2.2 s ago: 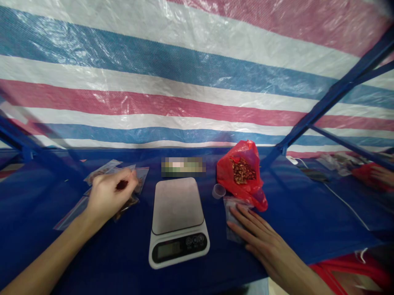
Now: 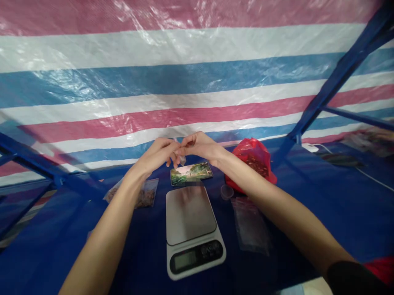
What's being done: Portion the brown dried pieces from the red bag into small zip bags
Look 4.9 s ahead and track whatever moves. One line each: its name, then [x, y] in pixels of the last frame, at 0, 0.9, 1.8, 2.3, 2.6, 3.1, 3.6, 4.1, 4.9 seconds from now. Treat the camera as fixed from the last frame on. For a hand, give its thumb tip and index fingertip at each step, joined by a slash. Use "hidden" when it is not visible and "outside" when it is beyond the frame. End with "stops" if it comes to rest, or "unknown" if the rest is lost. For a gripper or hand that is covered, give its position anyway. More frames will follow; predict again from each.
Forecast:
small zip bag of brown pieces: [180, 157] [182, 155] [185, 152] [185, 150] [184, 151] [182, 144] [189, 134] [205, 130] [250, 166]
left hand: [184, 145]/[183, 158] [185, 146]/[185, 154] [185, 150]/[189, 155] [185, 147]/[184, 158] [182, 148]/[176, 158] [177, 142]/[174, 153] [163, 131]/[168, 155] [157, 176]/[154, 188] [160, 178]/[158, 189]
right hand: [172, 153]/[180, 155] [179, 155]/[182, 153] [176, 143]/[188, 152] [179, 141]/[187, 147] [189, 146]/[192, 149] [183, 134]/[184, 138] [188, 128]/[194, 138] [205, 117]/[206, 126] [246, 157]/[250, 161]

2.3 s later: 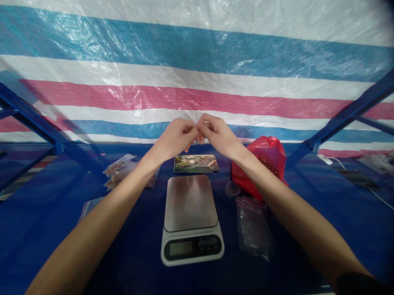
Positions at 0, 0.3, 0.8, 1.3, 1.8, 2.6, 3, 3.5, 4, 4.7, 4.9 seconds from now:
small zip bag of brown pieces: [199, 135] [196, 137] [195, 128] [204, 119] [222, 118] [265, 165] [265, 161] [271, 166] [253, 186] [254, 222] [254, 222]
left hand: [198, 132]/[195, 144] [194, 134]/[186, 142] [191, 125]/[185, 136] [179, 107]/[180, 136] [162, 158]/[157, 171] [165, 161]/[161, 173] [164, 161]/[162, 172] [164, 162]/[161, 173] [163, 160]/[160, 172] [139, 176]/[146, 170] [146, 173]/[148, 174]
right hand: [193, 124]/[201, 132] [201, 133]/[205, 137] [197, 118]/[197, 123] [204, 112]/[209, 124] [226, 103]/[226, 112] [263, 154]/[265, 160] [266, 153]/[261, 153] [270, 154]/[272, 159] [286, 219]/[260, 191] [286, 258]/[270, 238] [311, 265]/[293, 253]

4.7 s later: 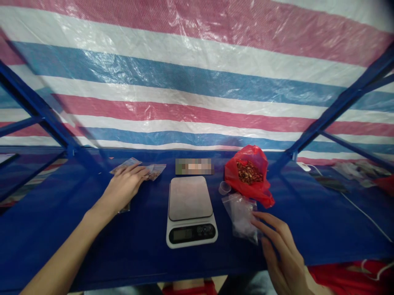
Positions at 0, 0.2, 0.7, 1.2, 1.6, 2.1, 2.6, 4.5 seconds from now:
small zip bag of brown pieces: hidden [132, 174] [196, 156] [184, 132] [198, 143] [198, 151] [198, 152] [215, 127]
left hand: [146, 176]/[151, 172] [154, 174]/[154, 176] [195, 139]/[184, 151] [183, 121]/[179, 130] [187, 127]/[183, 132] [200, 140]/[199, 149] [195, 143]/[195, 148] [190, 121]/[177, 148]
right hand: [264, 237]/[252, 221] [278, 236]/[264, 226] [199, 141]/[197, 143] [195, 137]/[196, 142] [194, 137]/[200, 142] [189, 145]/[199, 150] [194, 146]/[195, 152] [214, 121]/[213, 131]

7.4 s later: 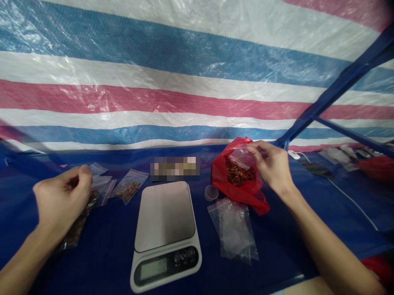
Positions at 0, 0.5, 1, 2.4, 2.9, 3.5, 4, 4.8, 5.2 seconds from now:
small zip bag of brown pieces: [242, 158] [243, 161] [255, 179] [233, 230] stops
small zip bag of brown pieces: [130, 187] [130, 187] [130, 187] [157, 127] [175, 135] [173, 144] [171, 140] [166, 127] [209, 105]
right hand: [247, 146]/[244, 149] [246, 150]/[245, 156] [275, 210]/[265, 186] [154, 129]/[160, 132] [165, 137]/[176, 140] [156, 137]/[169, 147] [171, 140]/[175, 147] [162, 115]/[160, 131] [198, 103]/[202, 109]

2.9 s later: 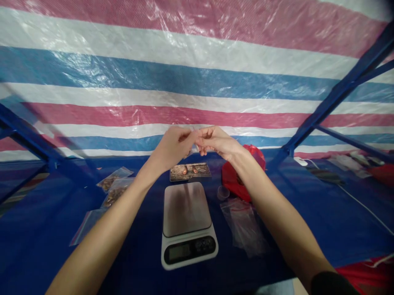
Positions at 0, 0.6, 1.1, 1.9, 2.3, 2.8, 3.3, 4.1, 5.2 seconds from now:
small zip bag of brown pieces: [193, 143] [190, 150] [189, 147] [185, 137] [221, 120] [271, 159] [252, 166] [259, 167] [243, 222]
left hand: [201, 133]/[191, 152] [192, 143]/[189, 154] [186, 149]/[180, 157] [180, 131]/[177, 145] [181, 119]/[172, 145] [148, 169]/[143, 181] [148, 171]/[142, 184] [147, 171]/[142, 185] [134, 181]/[128, 175]
right hand: [192, 144]/[197, 147] [183, 144]/[191, 152] [190, 147]/[195, 152] [184, 128]/[182, 140] [212, 119]/[216, 123] [273, 139]/[278, 153] [247, 154]/[253, 157] [252, 151]/[258, 149] [250, 225]/[244, 225]

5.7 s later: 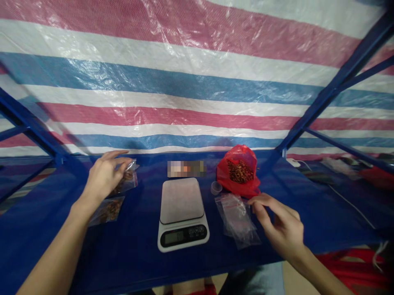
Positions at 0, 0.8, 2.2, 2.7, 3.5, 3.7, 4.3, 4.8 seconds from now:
small zip bag of brown pieces: [125, 172] [190, 141] [191, 145] [191, 153] [187, 136] [208, 127] [245, 163] [242, 163]
left hand: [130, 163]/[133, 163] [196, 131]/[190, 137] [194, 138]/[191, 143] [188, 147]/[181, 153] [183, 128]/[185, 140] [181, 117]/[181, 138] [149, 169]/[145, 178] [141, 167]/[140, 176]
right hand: [254, 203]/[251, 207] [190, 131]/[192, 135] [188, 138]/[189, 143] [195, 145]/[200, 146] [185, 131]/[182, 139] [203, 125]/[206, 132] [247, 148]/[248, 155] [235, 149]/[241, 153]

